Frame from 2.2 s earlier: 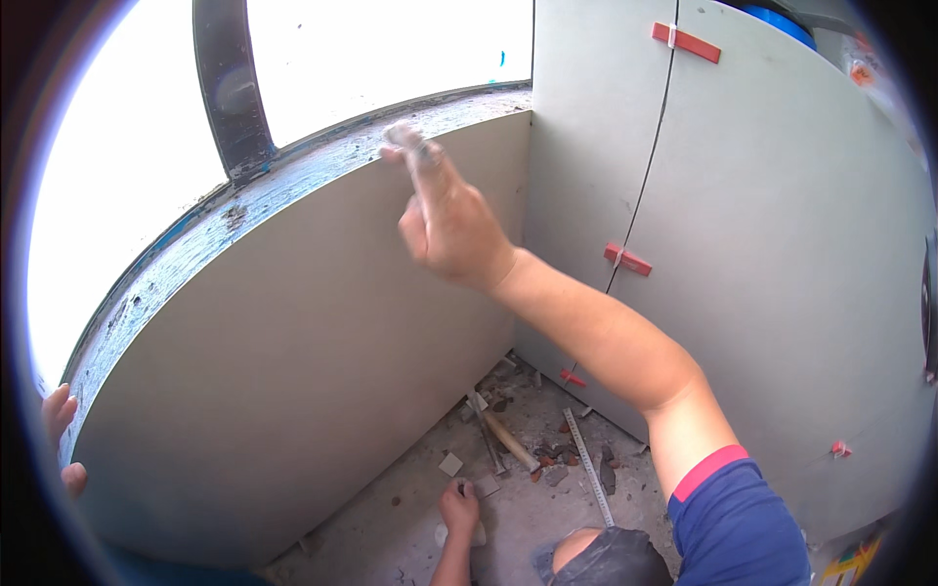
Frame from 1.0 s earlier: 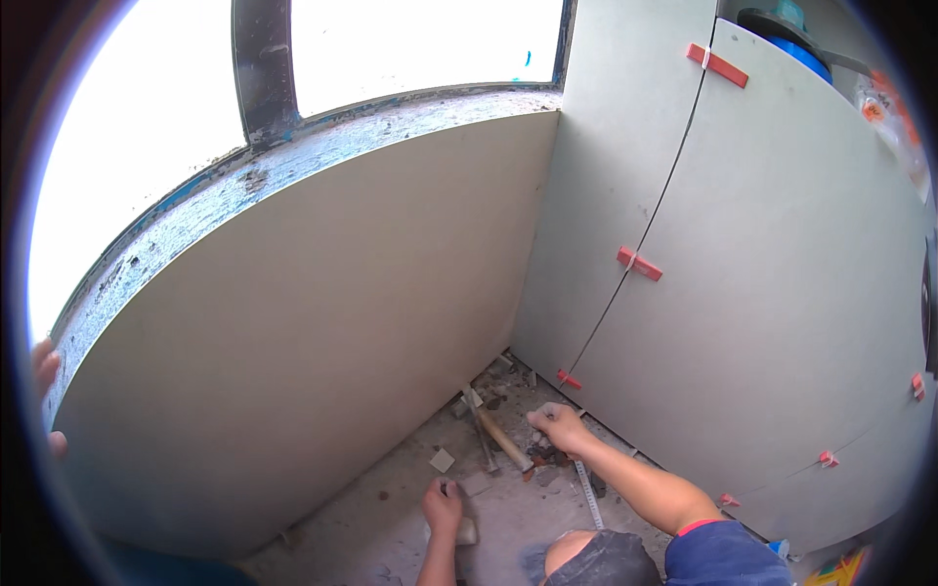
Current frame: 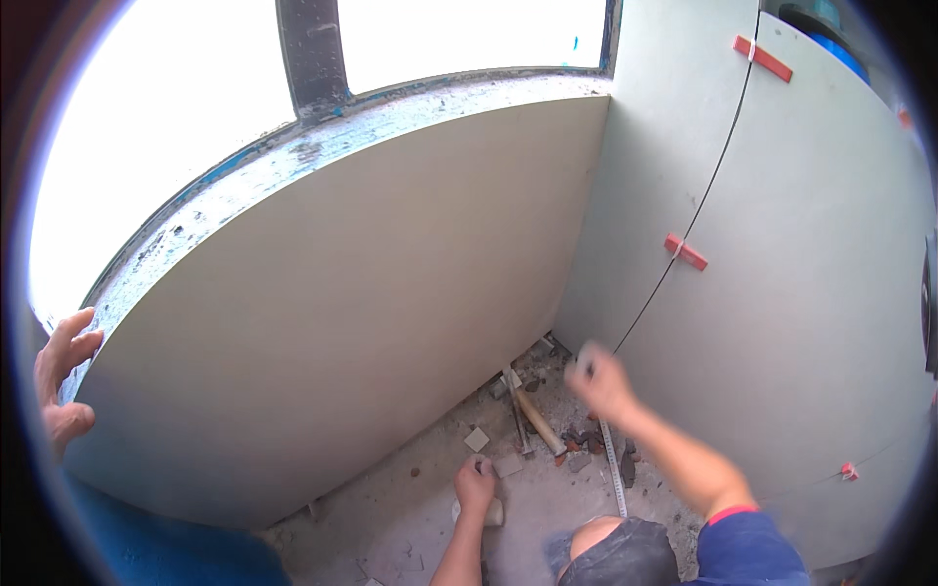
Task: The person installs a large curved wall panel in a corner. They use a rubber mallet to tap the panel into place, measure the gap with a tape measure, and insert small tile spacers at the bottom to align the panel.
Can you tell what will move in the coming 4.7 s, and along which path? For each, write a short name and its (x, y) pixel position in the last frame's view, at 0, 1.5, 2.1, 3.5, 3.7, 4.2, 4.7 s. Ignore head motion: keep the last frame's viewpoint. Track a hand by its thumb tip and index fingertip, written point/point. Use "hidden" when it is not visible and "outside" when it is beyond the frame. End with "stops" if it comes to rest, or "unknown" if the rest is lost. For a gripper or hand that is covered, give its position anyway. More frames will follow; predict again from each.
left hand: (489, 462)/(483, 462) (481, 484)/(475, 468) (485, 480)/(480, 469) (493, 477)/(485, 472) stops
right hand: (572, 371)/(587, 372) (500, 550)/(502, 550) (497, 557)/(510, 554) (498, 568)/(516, 565) stops

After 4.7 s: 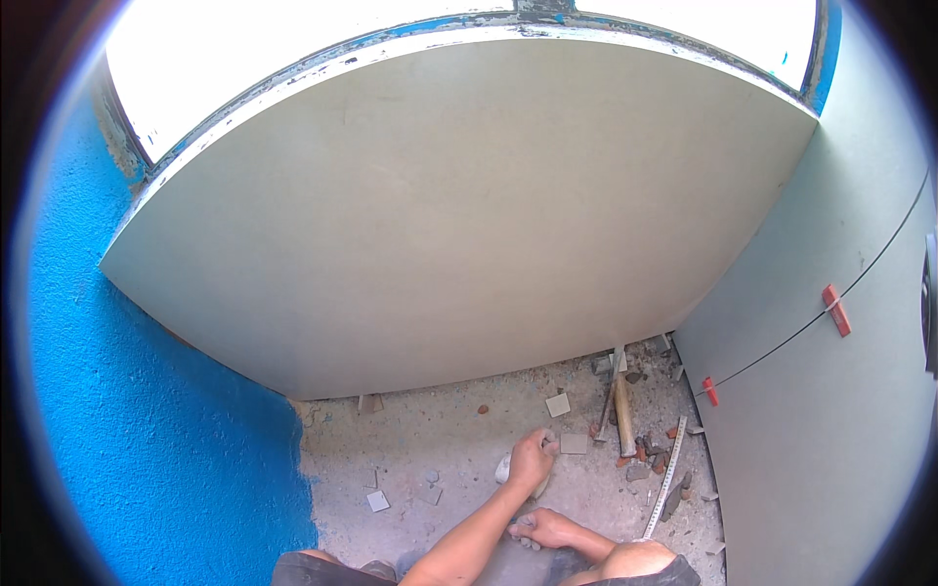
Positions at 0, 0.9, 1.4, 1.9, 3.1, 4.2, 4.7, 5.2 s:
flat steel pry bar: (608, 394) (608, 394) (608, 394) (608, 394) (608, 370) (606, 380) (607, 392) (599, 366)
left hand: (556, 446)/(551, 442) (557, 447)/(548, 444) (553, 446)/(546, 443) (556, 437)/(541, 443) (614, 388)/(603, 403) (614, 406)/(608, 398) (613, 417)/(607, 408) (603, 398)/(595, 397)
right hand: (507, 529)/(521, 541) (503, 532)/(520, 540) (503, 532)/(518, 535) (531, 515)/(535, 511) (657, 340)/(662, 342) (650, 354)/(652, 356) (646, 367)/(649, 364) (650, 341)/(654, 338)

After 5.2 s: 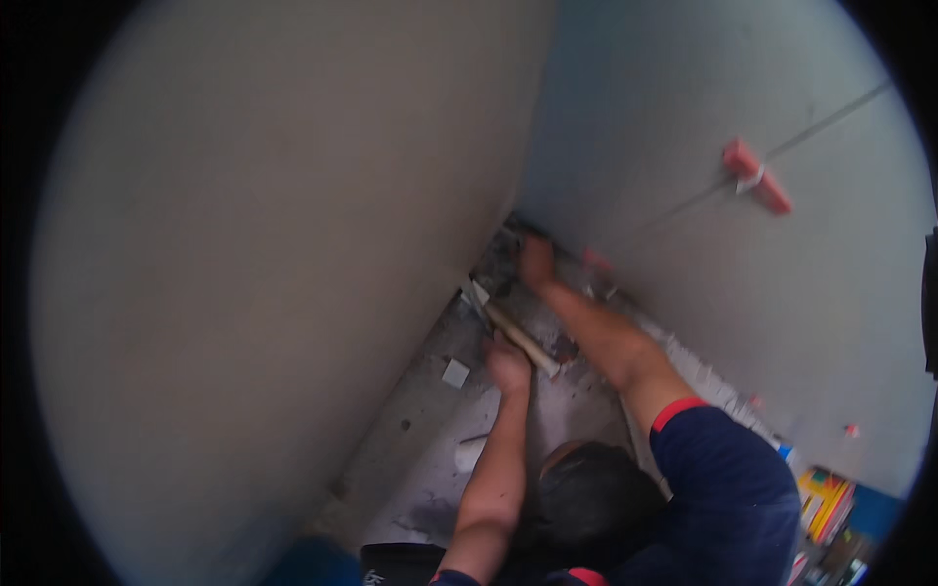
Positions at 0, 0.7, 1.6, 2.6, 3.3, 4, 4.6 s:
flat steel pry bar: (482, 311) (491, 318) (495, 315) (487, 316) (507, 333) stops
left hand: (507, 335)/(501, 335) (509, 333)/(504, 342) (510, 331)/(505, 341) (503, 334)/(499, 338) (505, 356)/(499, 360) (495, 398)/(492, 399) (494, 402)/(493, 404)
right hand: (516, 244)/(517, 236) (518, 244)/(524, 241) (519, 241)/(531, 236) (512, 245)/(518, 239) (558, 389)/(564, 386) (511, 407)/(515, 402) (511, 420)/(514, 414)

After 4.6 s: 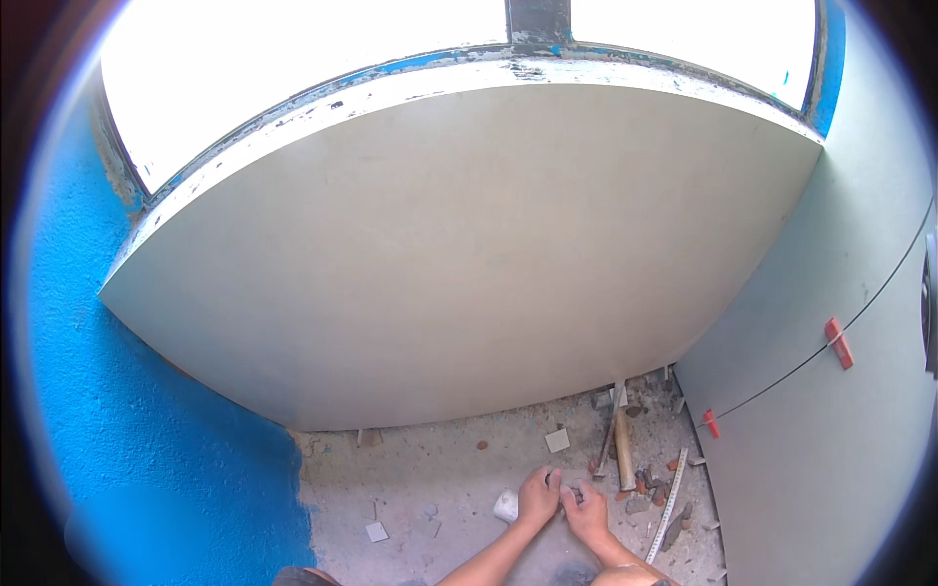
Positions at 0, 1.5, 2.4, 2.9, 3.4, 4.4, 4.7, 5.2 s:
flat steel pry bar: (608, 429) (608, 429) (608, 429) (608, 429) (608, 429) (611, 432) (612, 455) (604, 499)
left hand: (558, 473)/(552, 477) (560, 473)/(551, 480) (558, 473)/(549, 479) (558, 472)/(550, 479) (558, 472)/(551, 476) (522, 457)/(514, 455) (465, 474)/(461, 470) (580, 486)/(578, 469)
right hand: (565, 491)/(567, 490) (563, 492)/(566, 493) (562, 491)/(565, 493) (562, 491)/(565, 492) (562, 492)/(564, 491) (598, 454)/(618, 447) (601, 486)/(618, 476) (591, 531)/(597, 527)

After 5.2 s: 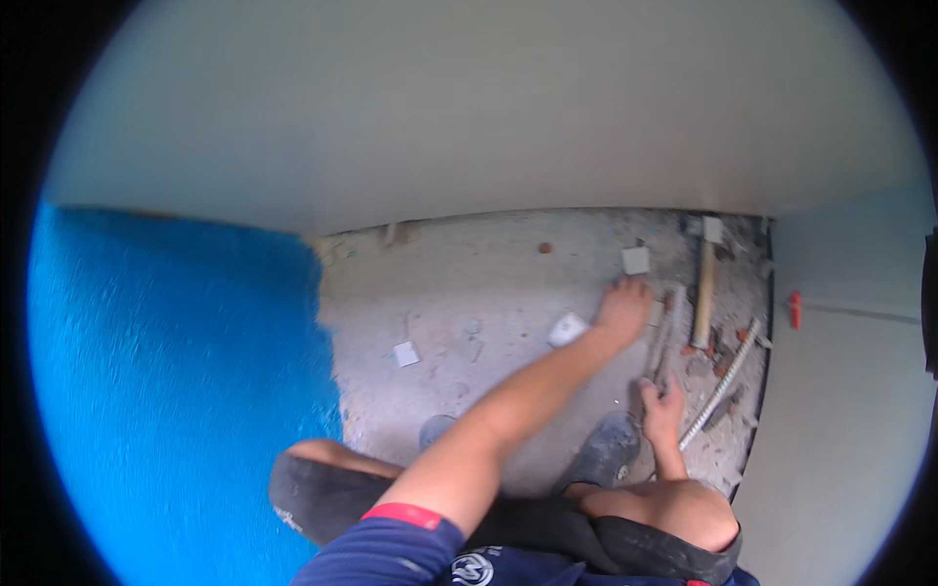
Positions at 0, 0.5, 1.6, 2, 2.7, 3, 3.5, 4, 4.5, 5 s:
flat steel pry bar: (668, 347) (602, 363) (450, 268) (455, 266) (448, 268) (446, 269) stops
rectangular grey tile offcut: (651, 311) (448, 309) hidden hidden hidden hidden hidden hidden (384, 254) (406, 257)
left hand: (639, 318)/(640, 297) (447, 322)/(452, 302) (441, 254)/(438, 239) (415, 255)/(409, 258) (412, 233)/(410, 242) (413, 232)/(411, 242) (414, 228)/(413, 239) (413, 237)/(407, 244) (392, 256)/(397, 255) (405, 237)/(400, 237)
right hand: (645, 382)/(651, 378) (611, 401)/(618, 395) (449, 293)/(466, 299) (448, 293)/(462, 307) (442, 298)/(460, 314) (441, 298)/(459, 315) (442, 298)/(459, 315) (438, 300)/(453, 311) stops

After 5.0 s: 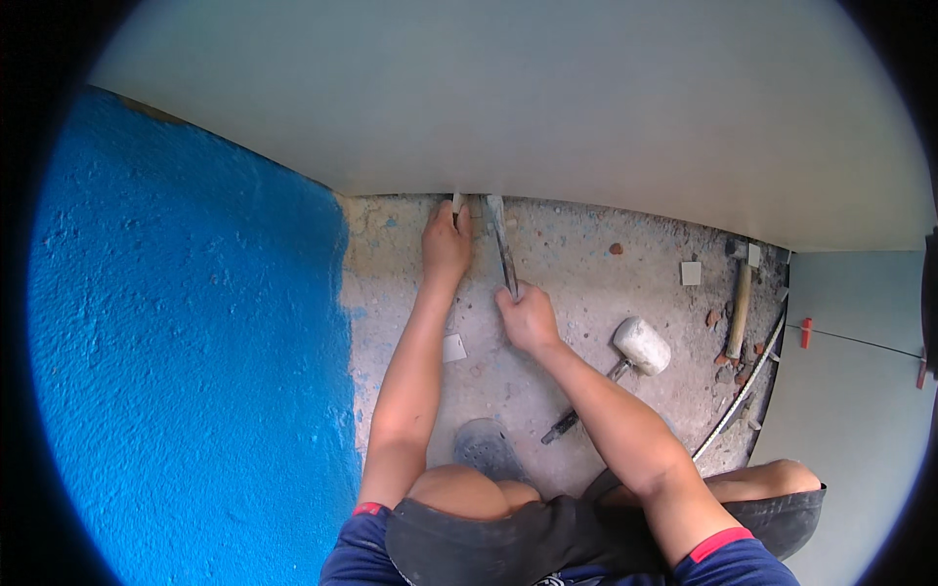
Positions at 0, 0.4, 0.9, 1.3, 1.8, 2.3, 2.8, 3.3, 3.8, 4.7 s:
flat steel pry bar: (506, 256) (499, 253) (611, 278) (578, 289) (575, 299) (675, 287) (665, 300) (650, 284) (569, 243) (572, 240)
white rubber mallet: (642, 346) (642, 346) (642, 346) (642, 346) (642, 346) (665, 341) (625, 335) (584, 232) (568, 223) (566, 223)
rectangular grey tile offcut: (473, 232) (494, 238) (520, 245) stops
small tile shim: (456, 204) (464, 205) (484, 194) (484, 194) (484, 194) (484, 194) (484, 194) (484, 194) (484, 194) (496, 184)
left hand: (467, 211)/(458, 209) (465, 218)/(453, 229) (449, 266)/(442, 272) (461, 326)/(445, 326) (532, 269)/(523, 259) (640, 361)/(660, 320) (624, 357)/(624, 310) (578, 260)/(564, 208) (558, 243)/(544, 201) (508, 188)/(491, 188)
right hand: (499, 292)/(507, 306) (497, 291)/(505, 305) (603, 309)/(608, 329) (577, 321)/(585, 339) (574, 337)/(587, 356) (671, 313)/(679, 332) (664, 333)/(672, 346) (645, 314)/(654, 338) (564, 264)/(569, 292) (564, 267)/(578, 296)

